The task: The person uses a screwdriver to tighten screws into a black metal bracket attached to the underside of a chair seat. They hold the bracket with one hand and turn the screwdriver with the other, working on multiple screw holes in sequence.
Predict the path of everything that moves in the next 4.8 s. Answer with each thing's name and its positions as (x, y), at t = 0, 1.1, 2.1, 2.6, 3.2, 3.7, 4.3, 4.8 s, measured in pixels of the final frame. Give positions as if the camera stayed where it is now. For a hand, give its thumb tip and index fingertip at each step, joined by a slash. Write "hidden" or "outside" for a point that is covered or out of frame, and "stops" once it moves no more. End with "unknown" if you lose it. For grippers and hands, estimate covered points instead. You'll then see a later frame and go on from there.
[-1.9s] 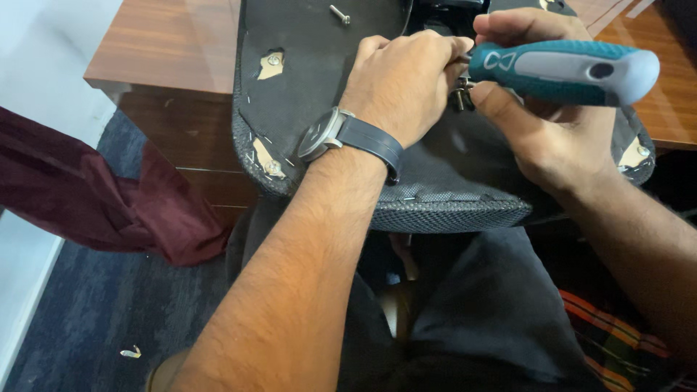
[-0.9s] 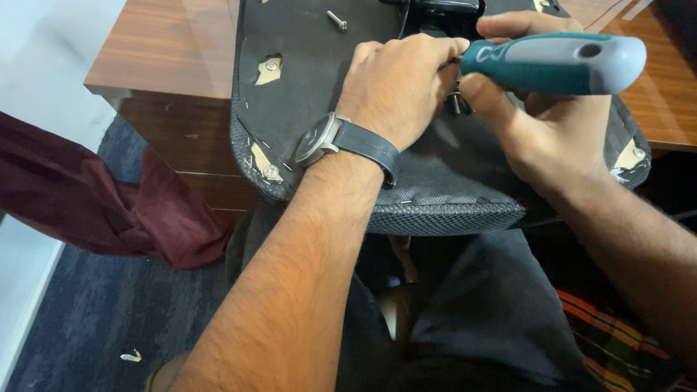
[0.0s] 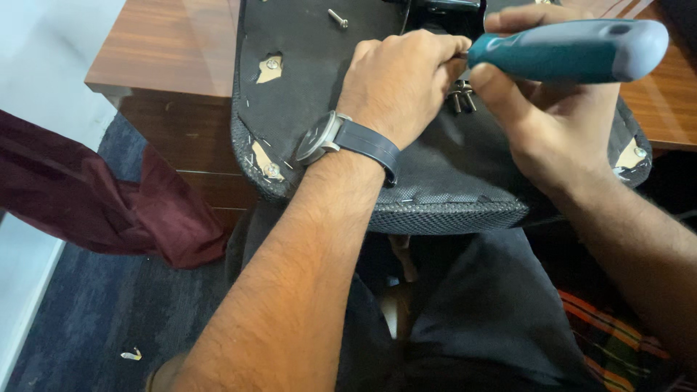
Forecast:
right hand: (486, 82)/(501, 35) (480, 73)/(494, 38) (482, 76)/(500, 46) (488, 83)/(506, 37) (475, 79)/(489, 47) (480, 87)/(496, 43) (482, 78)/(489, 46) (480, 73)/(498, 37)

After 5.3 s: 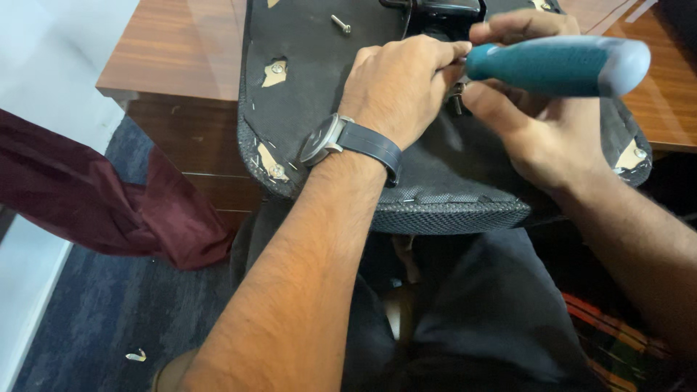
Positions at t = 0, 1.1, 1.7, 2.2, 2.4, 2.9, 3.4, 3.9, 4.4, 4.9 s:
teal and grey screwdriver: (541, 65) (640, 14) (639, 3) (630, 14) (618, 13) (595, 2) outside outside outside outside
left hand: (461, 65)/(465, 48) (466, 95)/outside (495, 71)/(508, 60) (511, 71)/(513, 63) (508, 68)/(509, 65) (511, 63)/(505, 65) (487, 77)/(504, 61) (496, 62)/(504, 60) (488, 68)/(489, 76) (500, 63)/(478, 74)
right hand: (471, 85)/(495, 48) (612, 33)/(613, 32) (600, 26)/(610, 8) (581, 39)/(609, 3) (566, 44)/(606, 2) (547, 44)/(562, 30) (588, 27)/(542, 31) (520, 43)/(525, 33) (514, 49)/(512, 35) (527, 41)/(512, 43)

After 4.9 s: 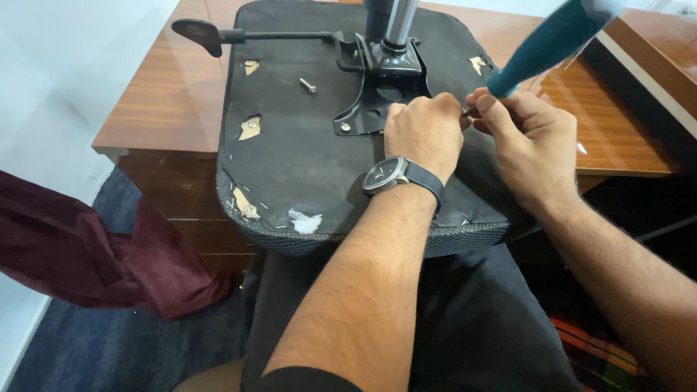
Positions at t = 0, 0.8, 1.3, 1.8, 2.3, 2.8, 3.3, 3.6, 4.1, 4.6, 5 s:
teal and grey screwdriver: (534, 57) (528, 64) (539, 55) (540, 47) (535, 58) (517, 57) (522, 63) (527, 58) (522, 52) (528, 52) (521, 53)
left hand: (465, 114)/(449, 123) (457, 118)/(454, 127) (459, 116)/(448, 120) (465, 112)/(461, 117) (470, 115)/(459, 118) (466, 121)/(457, 118) (469, 120)/(461, 121) stops
right hand: (485, 99)/(473, 100) (473, 97)/(474, 101) (485, 91)/(474, 96) (491, 90)/(483, 77) (487, 94)/(485, 96) (489, 95)/(486, 84) (480, 100)/(477, 100) (492, 101)/(486, 85) (492, 98)/(485, 92) (485, 100)/(488, 91) (490, 95)/(487, 80)

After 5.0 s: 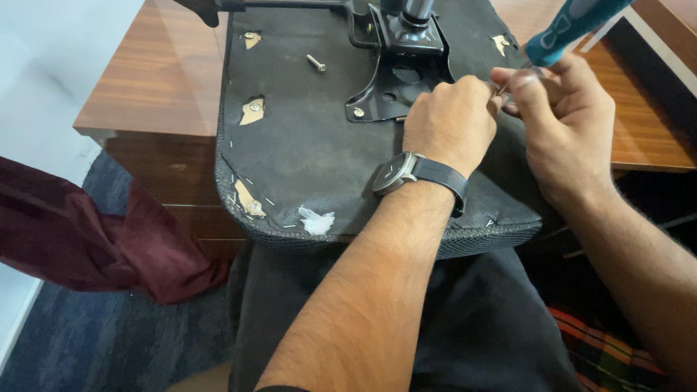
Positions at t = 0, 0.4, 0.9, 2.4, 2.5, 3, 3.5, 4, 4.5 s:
teal and grey screwdriver: (566, 29) (570, 33) (584, 36) (580, 31) (579, 30) (579, 34) (584, 39) (611, 54) (513, 76)
left hand: (499, 96)/(487, 106) (504, 101)/(489, 102) (503, 102)/(489, 102) (488, 99)/(489, 97) (489, 100)/(487, 96) (488, 101)/(485, 105) (498, 99)/(493, 102) (501, 76)/(495, 79) (412, 62)/(409, 57)
right hand: (526, 78)/(522, 60) (525, 82)/(516, 75) (531, 77)/(527, 71) (533, 78)/(517, 69) (527, 72)/(513, 61) (522, 87)/(507, 76) (512, 81)/(513, 76) (529, 77)/(521, 65) (456, 89)/(484, 40)

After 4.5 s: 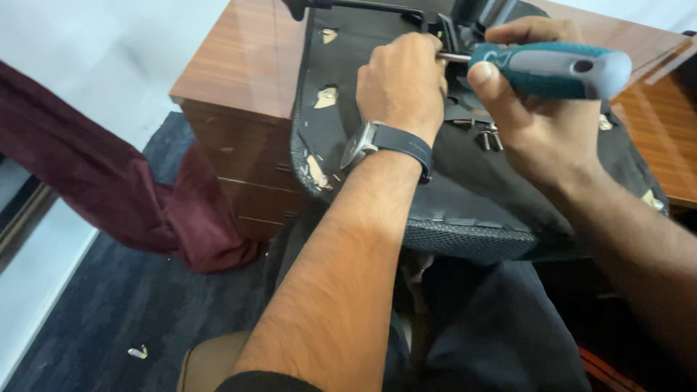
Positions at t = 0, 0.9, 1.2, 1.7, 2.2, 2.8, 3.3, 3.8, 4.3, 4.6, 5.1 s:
teal and grey screwdriver: (528, 69) (478, 81) (474, 79) (492, 62) (508, 58) (561, 58) (575, 65) (568, 70) (545, 77) (537, 105) (538, 60)
silver screw: (346, 49) (346, 49) (346, 49) (368, 52) (387, 54) hidden hidden hidden (386, 68) stops
left hand: (439, 56)/(437, 51) (335, 85)/(336, 27) (360, 91)/(357, 73) (389, 61)/(376, 32) (378, 57)/(382, 38) (399, 79)/(401, 70) (409, 73)/(418, 55) (405, 70)/(414, 46) (462, 87)/(467, 89) (458, 92)/(464, 95) (466, 83)/(467, 82)
right hand: (471, 79)/(503, 34) (448, 101)/(480, 56) (441, 98)/(475, 52) (464, 81)/(500, 41) (480, 74)/(516, 33) (525, 71)/(547, 51) (544, 83)/(591, 48) (530, 81)/(553, 65) (490, 92)/(510, 69) (480, 98)/(527, 77) (476, 83)/(516, 45)

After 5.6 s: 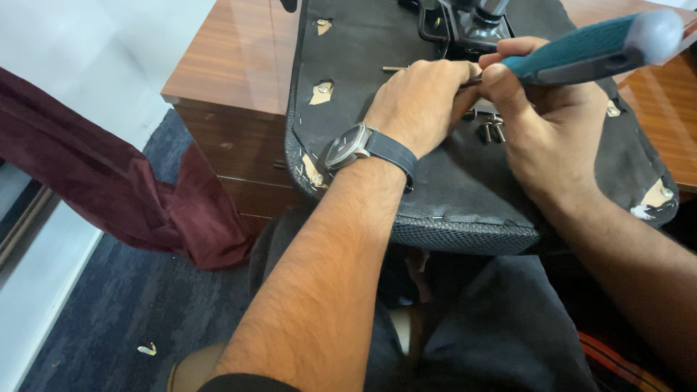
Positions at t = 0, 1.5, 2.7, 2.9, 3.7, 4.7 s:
teal and grey screwdriver: (572, 57) (553, 58) (573, 58) (571, 52) (568, 46) (567, 72)
right hand: (492, 75)/(498, 46) (494, 91)/(521, 57) (486, 78)/(503, 55) (497, 91)/(511, 51) (490, 77)/(488, 61) (480, 92)/(493, 71)

